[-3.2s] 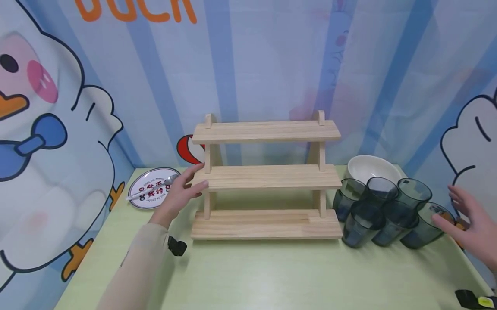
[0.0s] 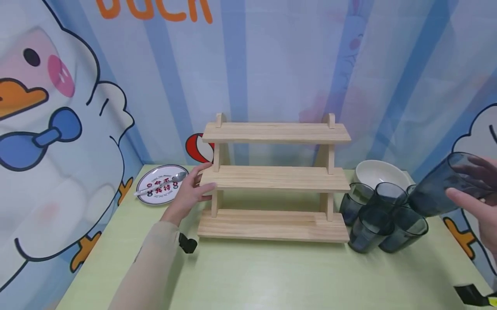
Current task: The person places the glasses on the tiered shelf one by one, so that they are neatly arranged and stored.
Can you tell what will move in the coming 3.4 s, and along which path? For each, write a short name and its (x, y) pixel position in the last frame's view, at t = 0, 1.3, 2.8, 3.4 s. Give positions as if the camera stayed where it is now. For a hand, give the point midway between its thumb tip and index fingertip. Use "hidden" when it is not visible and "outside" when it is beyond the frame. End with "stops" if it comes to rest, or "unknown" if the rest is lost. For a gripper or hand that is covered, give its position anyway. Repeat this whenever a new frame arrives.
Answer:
blue-gray drinking glass: hidden (307, 128) (266, 111) (261, 109)

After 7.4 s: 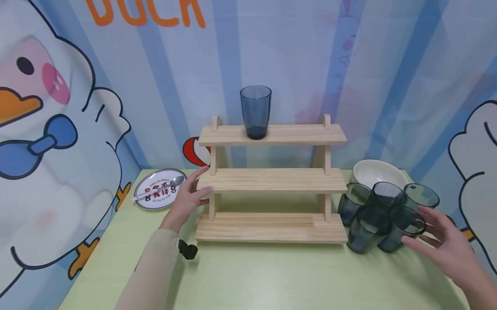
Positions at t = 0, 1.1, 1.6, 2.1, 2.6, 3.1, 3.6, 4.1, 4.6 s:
blue-gray drinking glass: (401, 229) (401, 231) (401, 232) (402, 236) (407, 239) (424, 243) (429, 242) hidden (385, 174)
right hand: (396, 213) (387, 216) (386, 216) (387, 217) (395, 218) (411, 217) (414, 204) (398, 181) (374, 155)

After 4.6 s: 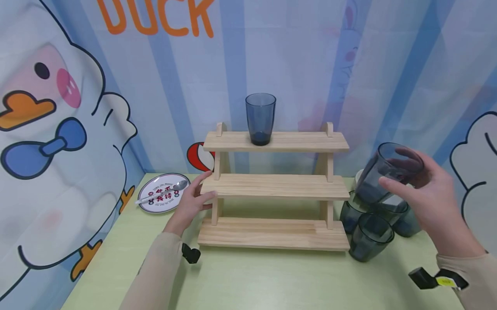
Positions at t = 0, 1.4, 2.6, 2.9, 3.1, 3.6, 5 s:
blue-gray drinking glass: (388, 173) (321, 128) (297, 119) stops
right hand: (376, 162) (314, 119) (293, 108) (292, 107) (293, 106) (297, 109) (348, 140)

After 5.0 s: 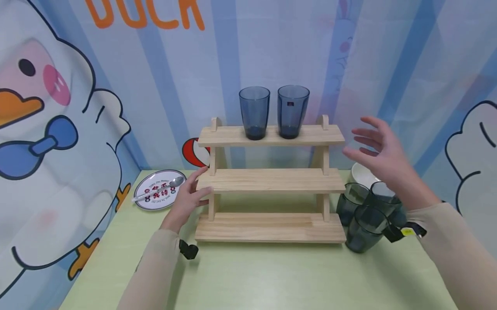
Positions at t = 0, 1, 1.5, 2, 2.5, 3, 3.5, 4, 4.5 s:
right hand: (343, 133) (367, 188) (362, 203) (359, 209) (356, 214) (356, 215) (357, 215) (360, 217) (362, 213)

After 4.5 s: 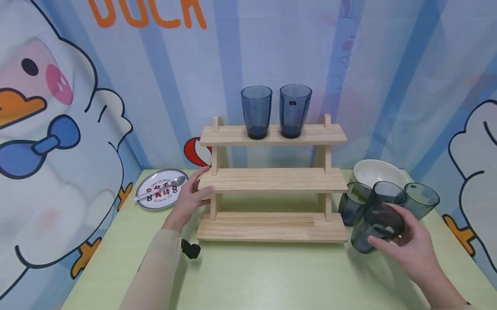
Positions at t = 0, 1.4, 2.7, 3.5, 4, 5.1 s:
blue-gray drinking glass: (377, 228) (328, 183) (274, 161) (260, 160) stops
right hand: (365, 213) (321, 171) (269, 149) (256, 148) (255, 148) (263, 151)

